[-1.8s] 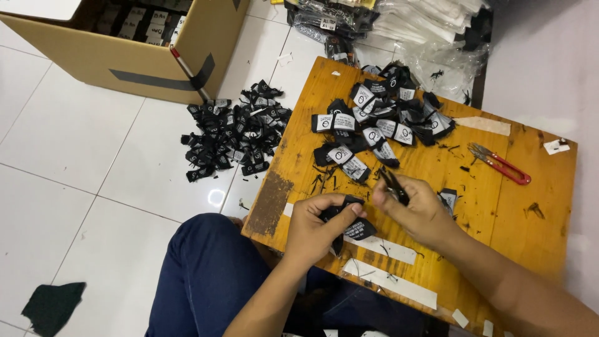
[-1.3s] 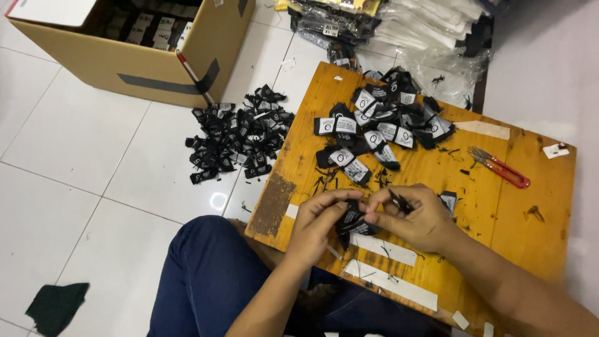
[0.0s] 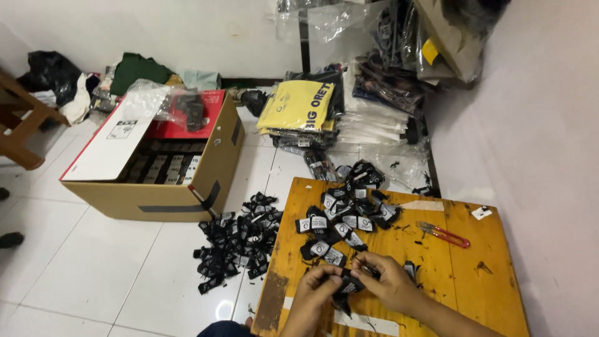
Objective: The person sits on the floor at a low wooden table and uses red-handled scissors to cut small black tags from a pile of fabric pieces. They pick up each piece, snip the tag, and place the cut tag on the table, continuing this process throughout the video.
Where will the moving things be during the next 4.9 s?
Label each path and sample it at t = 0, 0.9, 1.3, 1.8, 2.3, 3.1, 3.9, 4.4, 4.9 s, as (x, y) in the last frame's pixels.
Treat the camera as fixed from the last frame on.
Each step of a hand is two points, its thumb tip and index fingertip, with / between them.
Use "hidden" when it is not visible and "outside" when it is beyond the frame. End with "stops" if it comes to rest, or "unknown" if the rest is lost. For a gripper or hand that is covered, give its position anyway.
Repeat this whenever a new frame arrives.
black thread snips: (369, 270) (400, 208) (394, 200) (417, 178) (435, 178) (436, 182) (400, 184) stops
black fabric tag bundle with white print: (345, 288) (363, 203) (361, 202) (379, 195) (387, 183) (382, 185) (378, 183) (378, 188) (378, 190)
left hand: (340, 278)/(343, 272) (371, 195)/(372, 188) (371, 194)/(367, 188) (389, 191)/(388, 178) (386, 170)/(392, 165) (396, 186)/(397, 174) (384, 179)/(380, 172) (388, 177)/(388, 176) (388, 176)/(391, 175)
right hand: (353, 271)/(354, 277) (406, 189)/(389, 218) (396, 185)/(388, 213) (397, 182)/(392, 182) (405, 184)/(405, 177) (400, 182)/(403, 178) (410, 176)/(401, 206) (406, 176)/(404, 215) (407, 177)/(406, 219)

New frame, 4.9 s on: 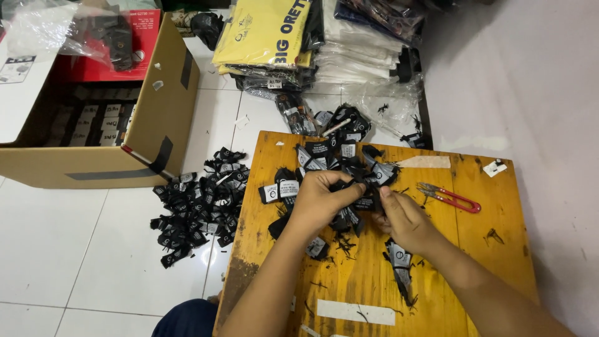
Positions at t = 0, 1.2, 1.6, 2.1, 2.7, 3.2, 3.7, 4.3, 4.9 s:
left hand: (363, 186)/(366, 185) (367, 190)/(367, 190) (367, 190)/(368, 190) (368, 191)/(368, 191) (370, 193)/(370, 193) (372, 194)/(370, 194) stops

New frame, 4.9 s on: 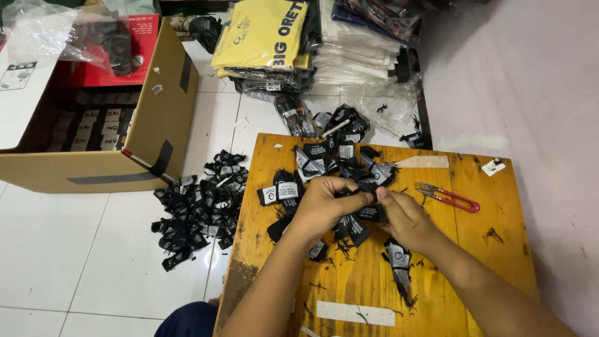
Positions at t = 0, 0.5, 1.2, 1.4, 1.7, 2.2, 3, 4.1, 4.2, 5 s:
black thread snips: hidden (407, 202) (413, 186) (413, 182) (408, 181) (409, 187) (400, 205) (418, 190) (417, 190) (409, 190)
black fabric tag bundle with white print: (358, 211) (354, 200) (357, 199) (358, 198) (358, 197) (358, 198) (349, 191) (367, 194) (367, 194) (356, 195)
left hand: (371, 198)/(370, 198) (367, 181)/(366, 183) (373, 192)/(372, 192) (372, 189)/(372, 191) (372, 191)/(370, 194) (378, 193)/(376, 185) (361, 184)/(362, 166) (353, 176)/(361, 179) (353, 176)/(361, 171) (375, 204)/(379, 208)
right hand: (381, 184)/(378, 224) (366, 201)/(367, 197) (376, 191)/(376, 182) (383, 186)/(381, 180) (392, 181)/(381, 186) (378, 186)/(377, 182) (371, 199)/(369, 204) (376, 187)/(383, 185) (376, 188)/(384, 185) (377, 189)/(375, 187)

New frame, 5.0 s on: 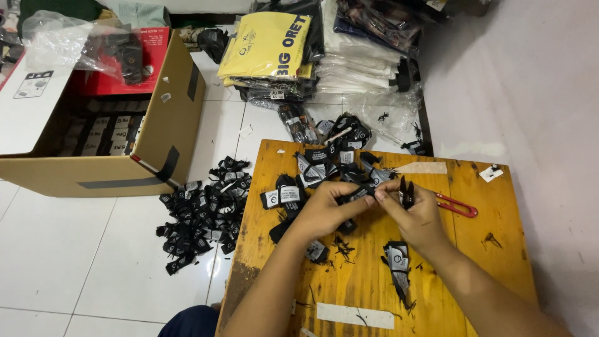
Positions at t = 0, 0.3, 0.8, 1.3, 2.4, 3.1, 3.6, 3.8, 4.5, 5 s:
black thread snips: (406, 193) (396, 193) (375, 194) stops
left hand: (374, 206)/(377, 210) (365, 197)/(368, 201) (365, 192)/(365, 204) (367, 193)/(368, 206) (370, 195)/(372, 205) (370, 194)/(373, 201) (371, 196)/(375, 198) (371, 197)/(377, 198) (372, 199)/(376, 202) (373, 201)/(376, 203)
right hand: (375, 192)/(374, 190) (403, 179)/(377, 196) (382, 181)/(377, 221) (385, 182)/(383, 223) (384, 186)/(387, 225) stops

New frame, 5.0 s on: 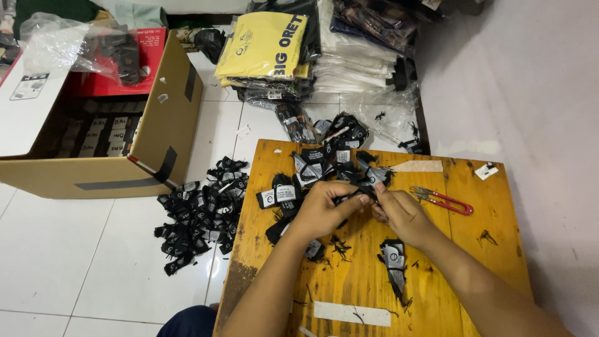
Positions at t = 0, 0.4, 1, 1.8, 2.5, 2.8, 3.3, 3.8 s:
black thread snips: (370, 191) (370, 192) (369, 192) (400, 193) (404, 188) (405, 191) (373, 193) (371, 193)
left hand: (368, 199)/(372, 202) (369, 201)/(373, 205) (370, 201)/(372, 208) (351, 182)/(364, 198) (356, 192)/(363, 166) (364, 193)/(366, 179) (364, 186)/(363, 181) (360, 187)/(365, 192)
right hand: (379, 181)/(385, 222) (379, 181)/(390, 223) (376, 180)/(389, 225) (366, 199)/(369, 190) (371, 193)/(378, 184) (372, 193)/(376, 188) (382, 184)/(367, 209) (378, 188)/(376, 216)

